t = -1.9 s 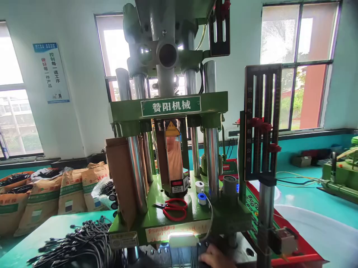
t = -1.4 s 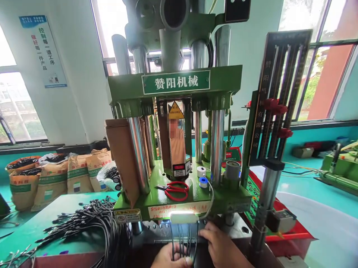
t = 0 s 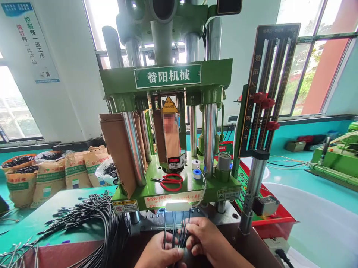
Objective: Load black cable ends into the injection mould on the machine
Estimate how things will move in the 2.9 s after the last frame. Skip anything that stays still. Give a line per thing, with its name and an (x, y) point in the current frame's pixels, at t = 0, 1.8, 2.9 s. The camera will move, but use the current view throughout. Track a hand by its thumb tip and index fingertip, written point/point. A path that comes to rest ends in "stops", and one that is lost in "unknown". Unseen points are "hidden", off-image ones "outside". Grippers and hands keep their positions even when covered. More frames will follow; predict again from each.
left hand: (186, 249)/(177, 243) (192, 252)/(199, 262) (190, 250)/(202, 263)
right hand: (185, 226)/(184, 231) (180, 228)/(184, 243) (181, 234)/(192, 240)

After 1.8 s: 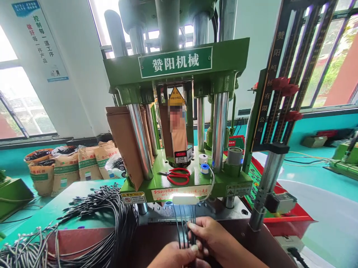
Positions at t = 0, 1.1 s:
right hand: (187, 221)/(190, 235) (187, 227)/(198, 233)

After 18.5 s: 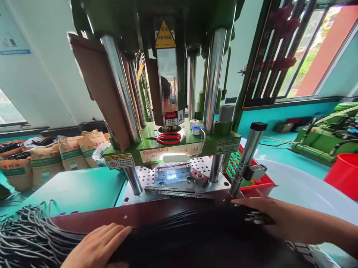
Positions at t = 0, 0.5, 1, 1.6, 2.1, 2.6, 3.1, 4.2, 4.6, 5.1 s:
large bundle of black cables: (173, 237) (204, 231) (201, 231) (178, 231) (173, 237) (175, 236) (173, 235) (199, 236) (193, 224) (193, 224)
small bunch of black cables with metal plugs: hidden hidden hidden hidden hidden hidden hidden hidden (212, 230) (200, 226)
left hand: outside/(129, 233) (172, 228)/(170, 223) (171, 230)/(173, 224) (170, 215)/(168, 219) (165, 219)/(165, 214) (169, 232)/(168, 221) (164, 222)/(167, 217) outside/(190, 252) (226, 246)/(229, 246) (218, 238)/(209, 233)
right hand: (272, 231)/(236, 204) (251, 229)/(227, 192) (249, 210)/(231, 204) (189, 210)/(188, 212) (183, 216)/(186, 216) (186, 224)/(185, 217) (187, 221)/(188, 217) (239, 215)/(240, 226) (220, 190)/(206, 174) (195, 205)/(190, 204)

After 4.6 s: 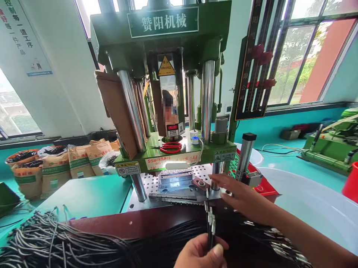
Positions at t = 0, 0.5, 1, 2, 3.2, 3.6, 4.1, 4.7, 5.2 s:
small bunch of black cables with metal plugs: (211, 232) (200, 229) (193, 225) (177, 205) (183, 199) (183, 199) (183, 198) stops
long metal plug-holder bar: (172, 196) (172, 196) (172, 196) (182, 186) (190, 187) (189, 186) (187, 186) (191, 186) (190, 185)
left hand: (223, 245)/(228, 249) (217, 241)/(209, 237) (209, 231)/(205, 232) (185, 201)/(184, 201) (195, 195)/(194, 200) (195, 196)/(194, 201) (195, 196)/(194, 201) (191, 197)/(191, 197) (192, 191)/(188, 197)
right hand: (218, 195)/(206, 180) (195, 208)/(191, 208) (193, 199)/(185, 202) (189, 194)/(187, 194) (191, 182)/(186, 184) (191, 182)/(185, 184) (190, 183)/(185, 185) (193, 183)/(188, 185) (194, 181)/(190, 184)

